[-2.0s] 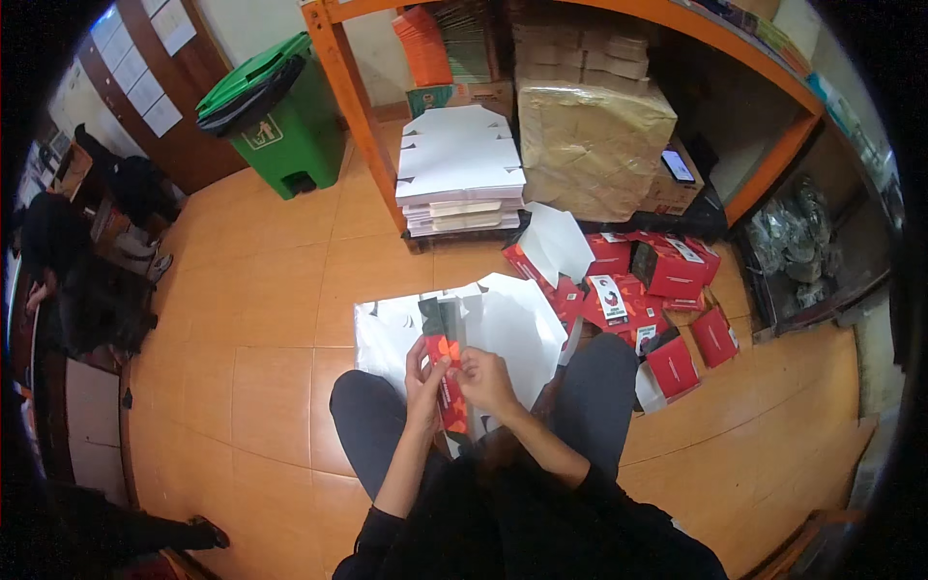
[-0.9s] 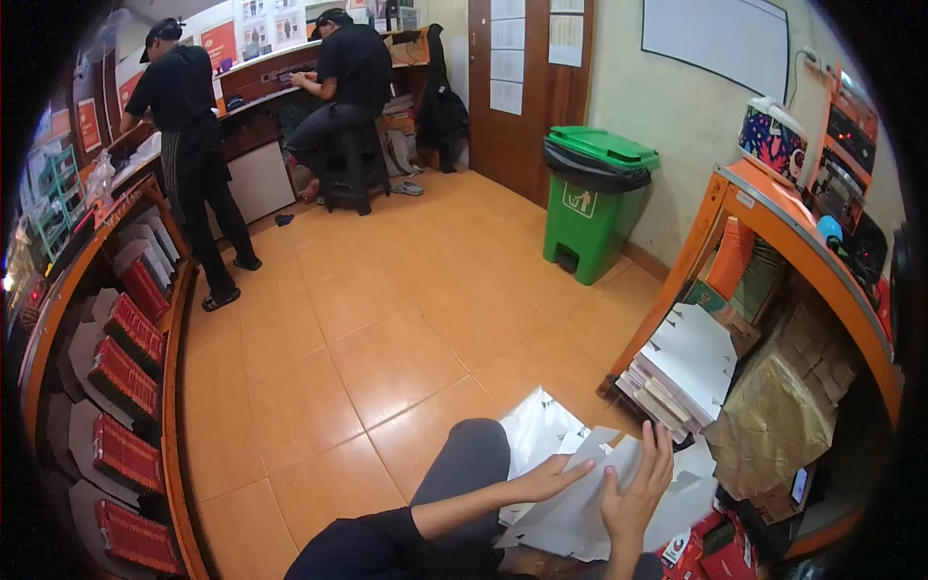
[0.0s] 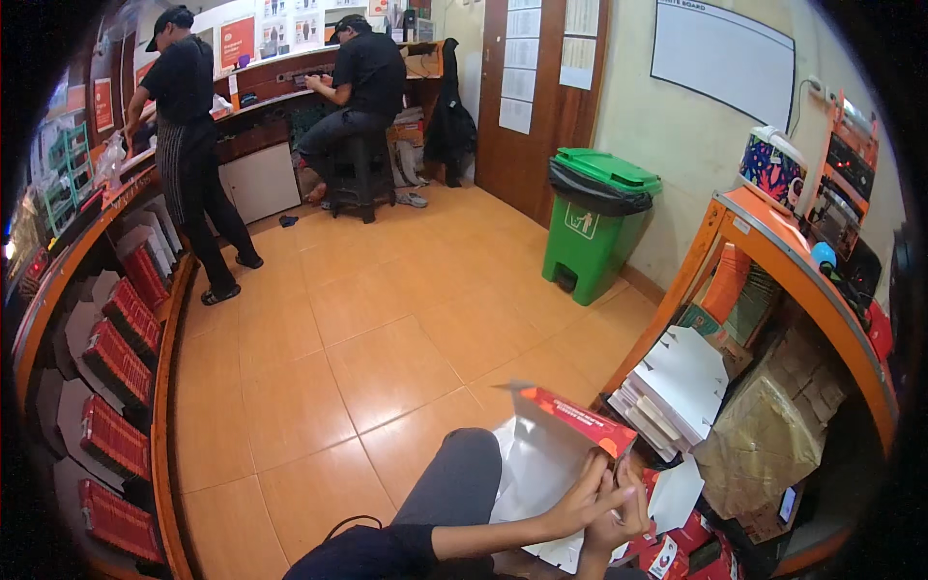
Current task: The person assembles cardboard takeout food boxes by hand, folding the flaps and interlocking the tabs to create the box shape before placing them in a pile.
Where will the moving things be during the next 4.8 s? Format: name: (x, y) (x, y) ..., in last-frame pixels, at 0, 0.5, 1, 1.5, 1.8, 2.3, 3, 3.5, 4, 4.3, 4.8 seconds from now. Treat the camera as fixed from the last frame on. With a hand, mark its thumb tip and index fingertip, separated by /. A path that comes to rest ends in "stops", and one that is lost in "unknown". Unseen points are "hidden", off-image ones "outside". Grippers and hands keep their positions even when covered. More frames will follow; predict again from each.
red and white cardboard takeout box: (570, 447) (579, 429) (544, 432) (550, 426) (542, 444) (527, 447) (573, 427) (544, 459) (538, 458) (610, 502) (682, 533)
left hand: (626, 487)/(620, 446) (603, 458)/(612, 434) (574, 467)/(574, 453) (584, 480)/(585, 456) (569, 495)/(595, 483) (580, 455)/(580, 449) (591, 492)/(599, 475) (581, 504)/(605, 483) (581, 513)/(598, 497) (592, 524)/(606, 511) (515, 463)/(521, 459)
right hand: (611, 475)/(623, 462) (602, 474)/(611, 458) (605, 481)/(616, 463) (608, 485)/(617, 458) (652, 463)/(670, 440) (634, 460)/(652, 437) (612, 462)/(626, 438) (618, 474)/(629, 453) (597, 476)/(615, 459) (646, 506)/(664, 497) (525, 482)/(555, 481)

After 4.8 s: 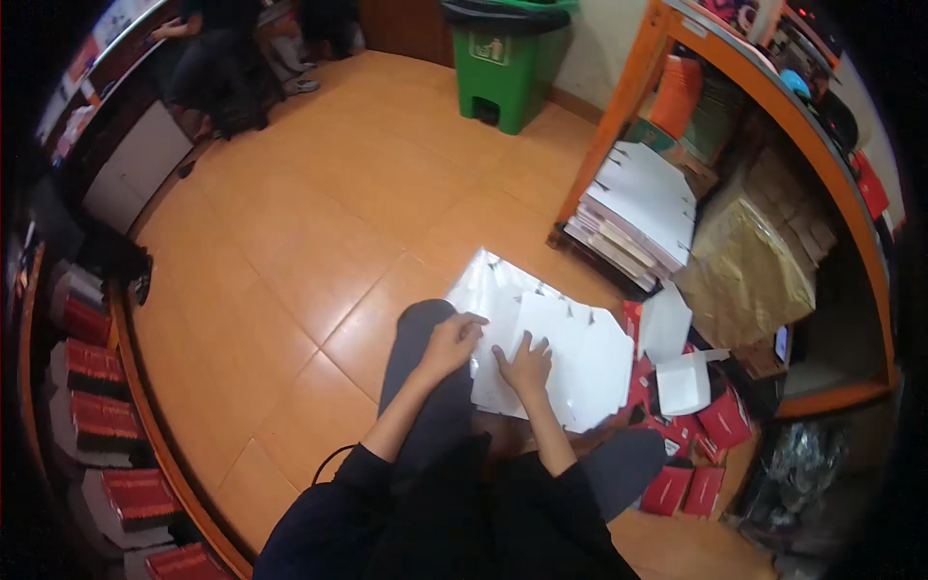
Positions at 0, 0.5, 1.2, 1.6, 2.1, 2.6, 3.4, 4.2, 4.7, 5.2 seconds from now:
red and white cardboard takeout box: (558, 362) (567, 351) (533, 367) (533, 340) (497, 308) (485, 311) (500, 299) (507, 296) (524, 297) (458, 299)
left hand: (479, 330)/(485, 323) (525, 331)/(520, 319) (547, 309)/(548, 283) (600, 357)/(558, 303) (572, 315)/(580, 294) (496, 281)/(488, 254) (531, 302)/(528, 275) (564, 338)/(568, 302) (500, 280)/(531, 267) (528, 295)/(531, 301)
right hand: (498, 346)/(531, 336) (574, 351)/(587, 331) (564, 328)/(575, 303) (613, 328)/(629, 310) (577, 338)/(586, 333) (568, 327)/(576, 308) (596, 331)/(610, 304) (563, 342)/(597, 297) (591, 331)/(588, 307) (552, 344)/(545, 334)

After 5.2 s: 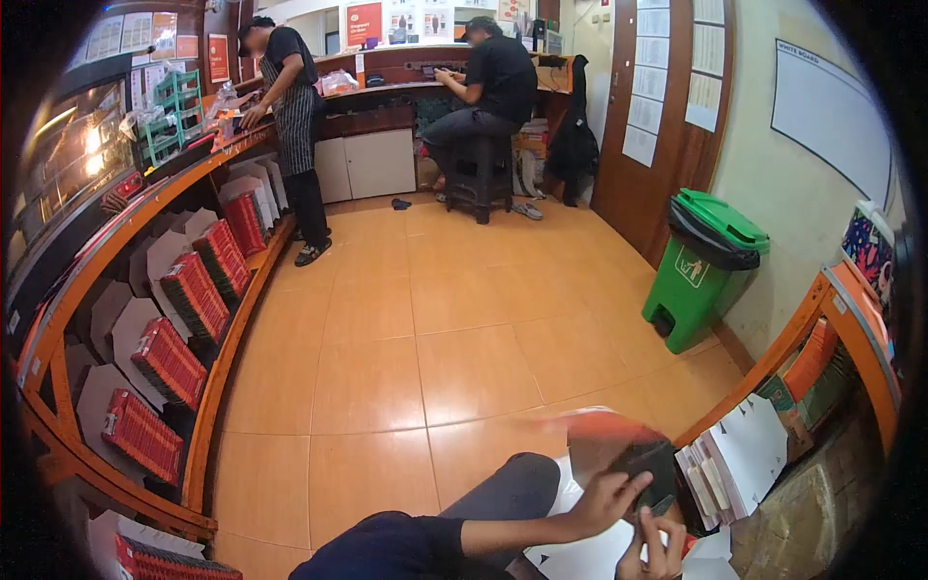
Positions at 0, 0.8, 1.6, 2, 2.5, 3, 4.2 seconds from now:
red and white cardboard takeout box: (624, 457) (653, 474) (636, 494) hidden hidden hidden hidden
red and white cardboard takeout box: hidden hidden hidden hidden hidden (663, 538) (651, 559)
left hand: (646, 481)/(641, 488) (622, 534)/(656, 514) (620, 554)/(641, 543) (602, 534)/(613, 526) (563, 521)/(567, 511) (634, 537)/(641, 519) (638, 529)/(636, 532)
right hand: (646, 519)/(650, 507) (692, 523)/(706, 506) (657, 515)/(685, 504) (663, 533)/(689, 535) (564, 507)/(588, 503) (601, 548)/(611, 539) (589, 567)/(613, 551)

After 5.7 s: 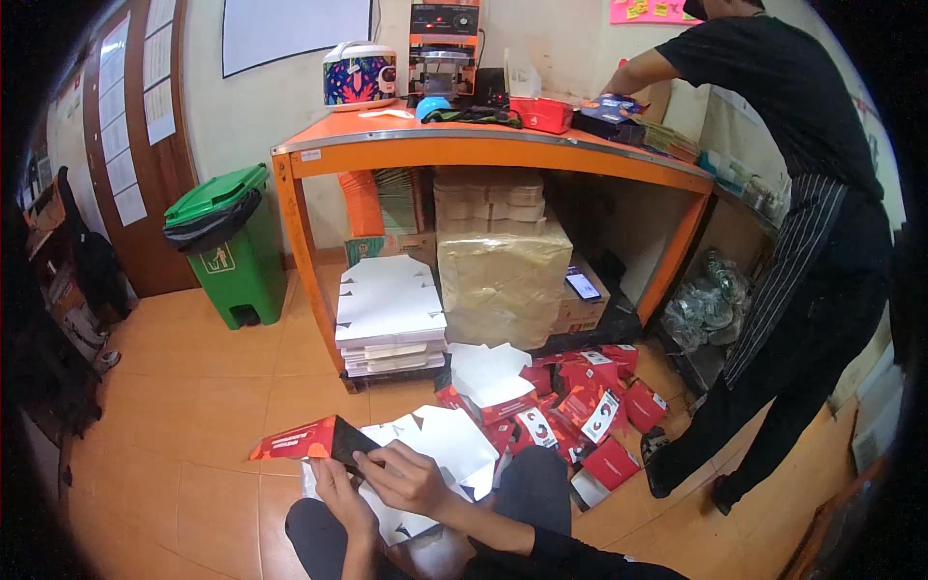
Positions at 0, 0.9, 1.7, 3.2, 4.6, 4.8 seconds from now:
red and white cardboard takeout box: (348, 457) (339, 465) (332, 449) (356, 504) (362, 509) (352, 505)
left hand: (327, 459)/(337, 450) (341, 478)/(331, 464) (335, 464)/(334, 461) (411, 509)/(400, 487) (397, 515)/(383, 499) (401, 515)/(389, 498)
right hand: (368, 471)/(357, 455) (360, 482)/(350, 467) (401, 449)/(389, 441) (391, 474)/(379, 456) (394, 487)/(391, 469) (386, 489)/(390, 473)

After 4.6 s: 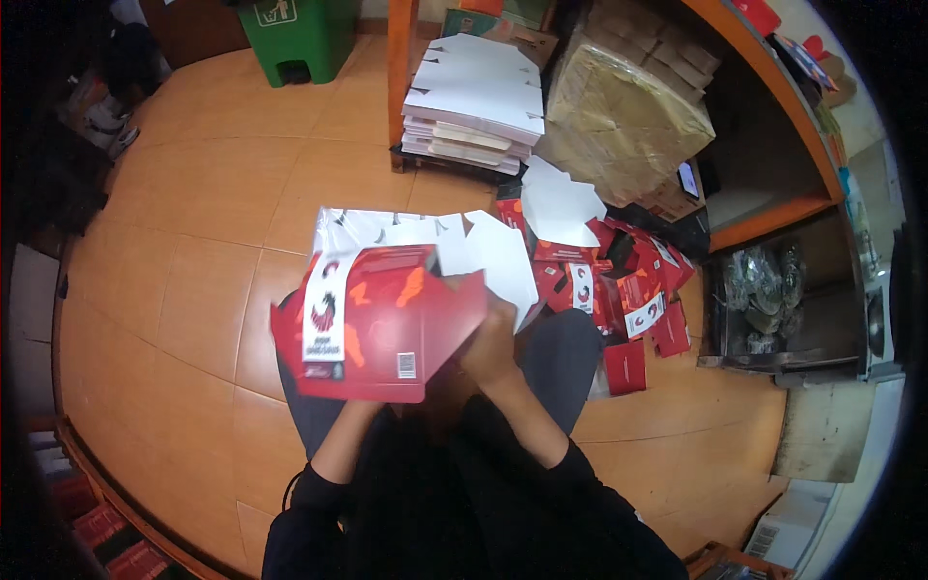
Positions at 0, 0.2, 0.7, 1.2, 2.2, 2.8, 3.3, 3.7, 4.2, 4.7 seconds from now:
red and white cardboard takeout box: (377, 322) (365, 313) (382, 298) (378, 278) (606, 387) (606, 387) (606, 387) (606, 387) hidden hidden
red and white cardboard takeout box: (478, 273) (478, 273) (478, 273) (478, 273) (449, 284) (437, 267) (414, 302) (434, 289) (373, 254) (367, 258)
left hand: (413, 338)/(403, 311) (417, 337)/(410, 312) (442, 345)/(434, 315) (445, 323)/(438, 296) (320, 295)/(329, 285) (369, 294)/(371, 279) (358, 272)/(380, 258) (405, 287)/(374, 258) (414, 268)/(420, 245) (336, 239)/(339, 227)
right hand: (436, 311)/(441, 286) (425, 311)/(436, 289) (428, 322)/(441, 296) (430, 304)/(450, 296) (386, 302)/(407, 276) (427, 292)/(426, 284) (439, 276)/(421, 247) (450, 266)/(444, 243) (438, 281)/(440, 268) (431, 291)/(416, 247)

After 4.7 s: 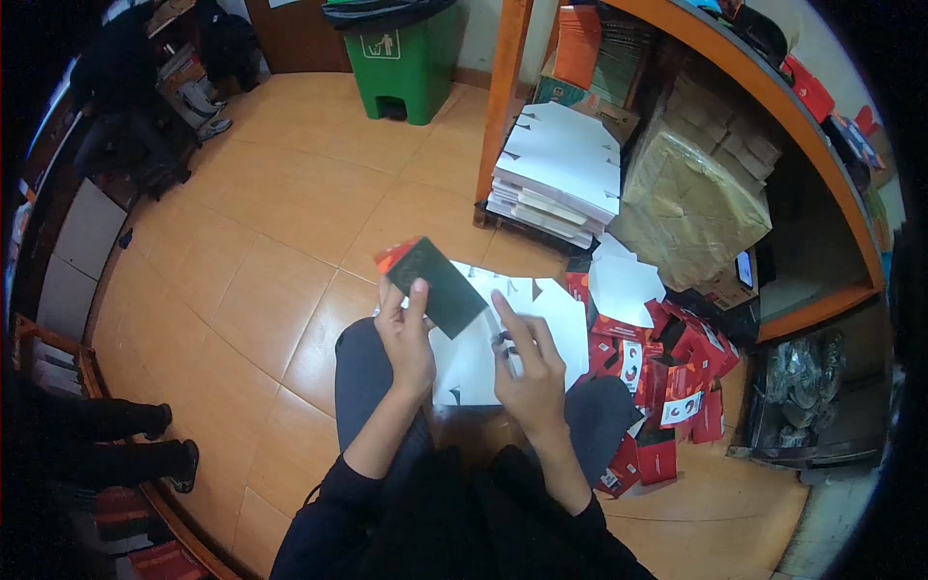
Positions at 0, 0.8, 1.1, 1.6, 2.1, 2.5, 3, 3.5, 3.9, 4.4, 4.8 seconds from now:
red and white cardboard takeout box: (442, 304) (445, 303) (441, 343) (427, 332) (434, 316) (446, 313) (417, 364) (534, 335) (633, 349) stops
flat white cardboard box blank: (515, 333) (515, 333) (515, 333) (515, 333) (515, 333) (515, 333) (515, 333) (515, 333) (496, 345) (505, 344) (506, 344)
left hand: (422, 283)/(425, 273) (487, 346)/(480, 317) (501, 365)/(498, 327) (467, 330)/(471, 331) (467, 337)/(468, 348) (488, 378)/(494, 345) (465, 374)/(465, 349) (492, 376)/(504, 359) (408, 331)/(416, 326) (422, 335)/(429, 329) (424, 334)/(432, 329)
right hand: (496, 346)/(492, 305) (487, 338)/(507, 293) (521, 330)/(536, 284) (514, 328)/(515, 303) (488, 351)/(485, 330) (526, 302)/(520, 285) (476, 351)/(482, 333) (566, 359)/(595, 331) (449, 349)/(474, 328) (462, 343)/(472, 335) (443, 357)/(461, 334)

